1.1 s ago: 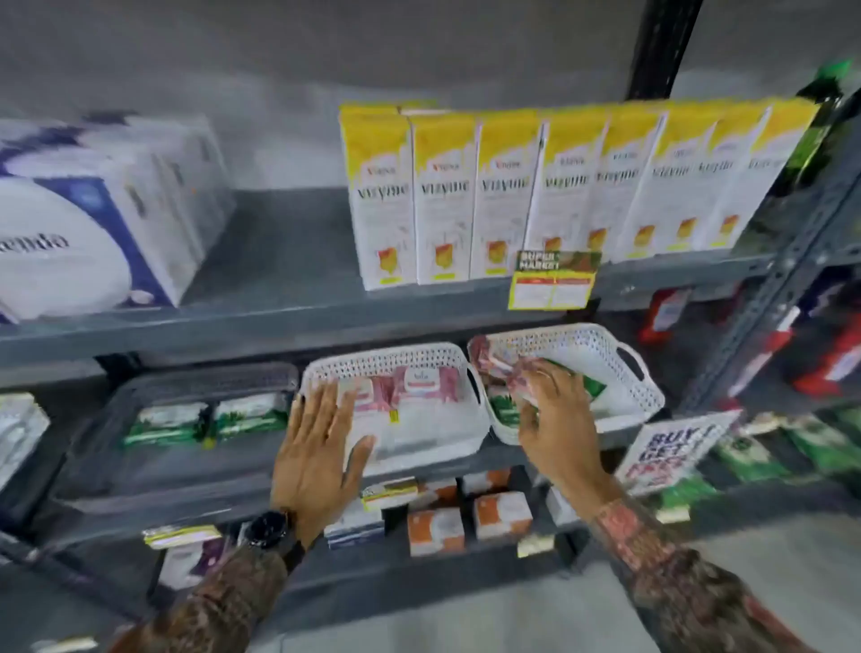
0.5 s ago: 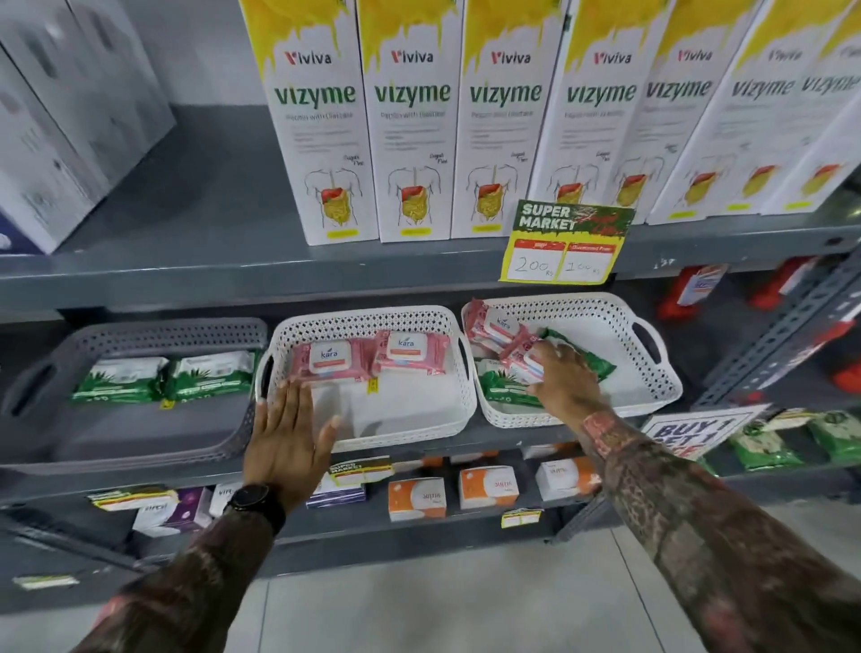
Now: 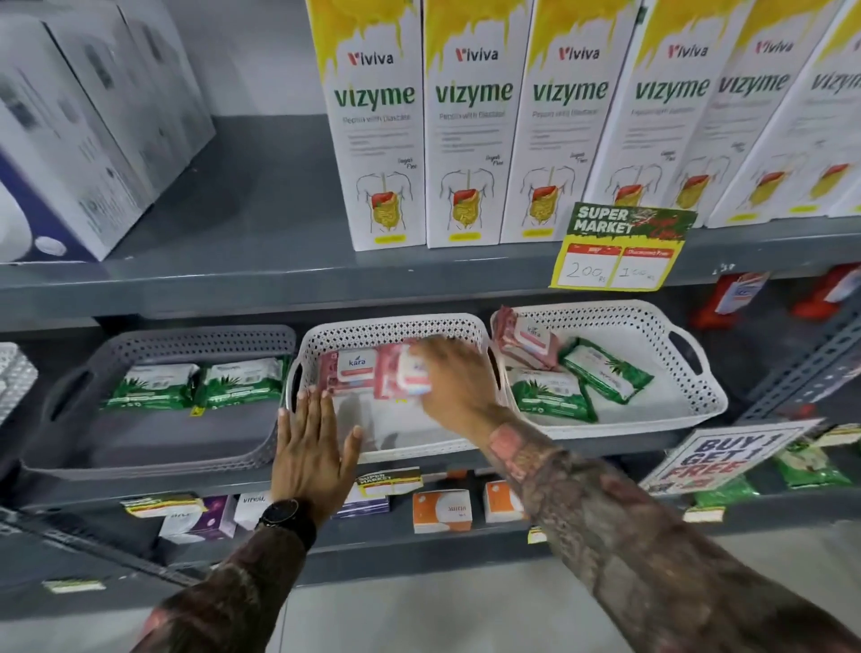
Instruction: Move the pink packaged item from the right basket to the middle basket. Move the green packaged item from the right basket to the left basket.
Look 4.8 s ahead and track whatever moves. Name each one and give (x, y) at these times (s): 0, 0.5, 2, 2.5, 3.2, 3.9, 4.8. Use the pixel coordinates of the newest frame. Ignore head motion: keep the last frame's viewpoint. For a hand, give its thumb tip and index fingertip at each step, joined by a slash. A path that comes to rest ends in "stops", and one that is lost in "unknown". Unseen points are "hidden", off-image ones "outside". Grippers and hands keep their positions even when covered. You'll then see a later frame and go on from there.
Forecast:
pink Kara wipes pack: (406, 372) (377, 403) stops
green and white wipes pack: (550, 394) (550, 394) (531, 392) (533, 365) (138, 395) (161, 415) (161, 415)
green and white wipes pack: (605, 370) (605, 370) (605, 370) (605, 370) (605, 370) (605, 370) (578, 356)
left hand: (356, 429)/(321, 393) (355, 430)/(324, 392) (352, 433)/(326, 393) (353, 427)/(321, 386) (125, 448)/(98, 430) (223, 424)/(206, 386) (345, 432)/(325, 393)
right hand: (439, 391)/(418, 351) (450, 348)/(443, 317) (526, 385)/(513, 335) (539, 390)/(533, 344) (160, 417)/(137, 371) (304, 368)/(296, 325) (586, 378)/(591, 349)

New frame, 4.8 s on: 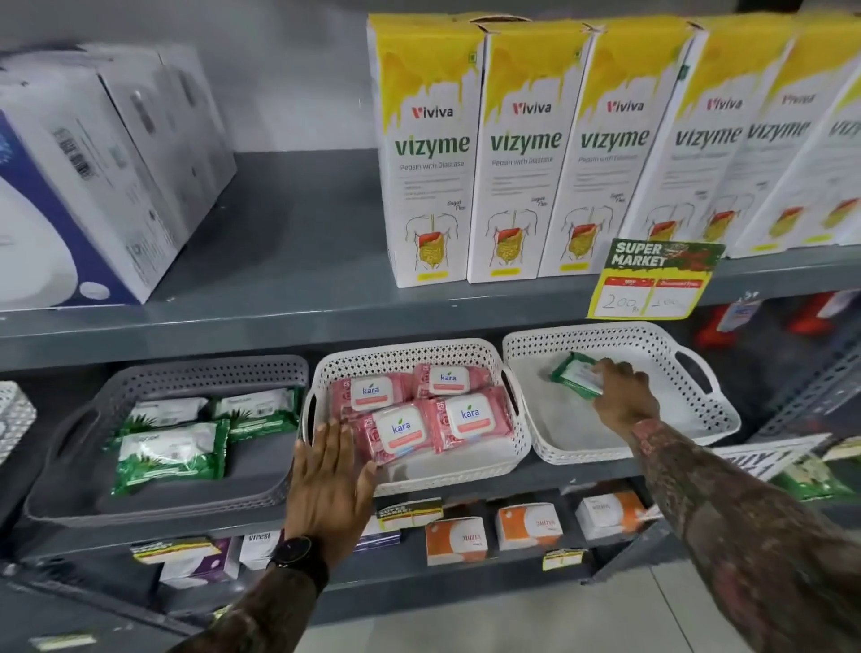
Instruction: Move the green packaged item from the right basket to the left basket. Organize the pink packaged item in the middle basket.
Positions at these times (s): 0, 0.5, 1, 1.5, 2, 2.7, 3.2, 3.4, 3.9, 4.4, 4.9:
pink Kara wipes pack: (468, 417) (468, 417) (468, 417) (468, 417) (468, 417) (468, 417) (457, 423) (461, 420) (451, 435) (449, 436) (446, 443)
green and white wipes pack: (171, 455) (171, 455) (171, 455) (171, 452) (132, 474) stops
green and white wipes pack: (587, 377) (326, 367) (254, 445) (251, 444) (237, 465) stops
left hand: (368, 465)/(344, 425) (197, 477)/(167, 441) (169, 494)/(146, 458) (158, 487)/(176, 427) (126, 498)/(147, 441) (187, 430)/(180, 393) (347, 411)/(357, 395) (408, 458)/(405, 402) (378, 460)/(386, 414) (397, 409)/(378, 378) (401, 417)/(381, 386)
right hand: (601, 400)/(604, 371) (335, 403)/(322, 354) (266, 461)/(237, 414) (261, 454)/(231, 414) (239, 482)/(224, 444) (200, 428)/(239, 386) (415, 416)/(408, 381) (481, 450)/(453, 394) (473, 447)/(451, 410) (418, 410)/(433, 371) (422, 416)/(432, 375)

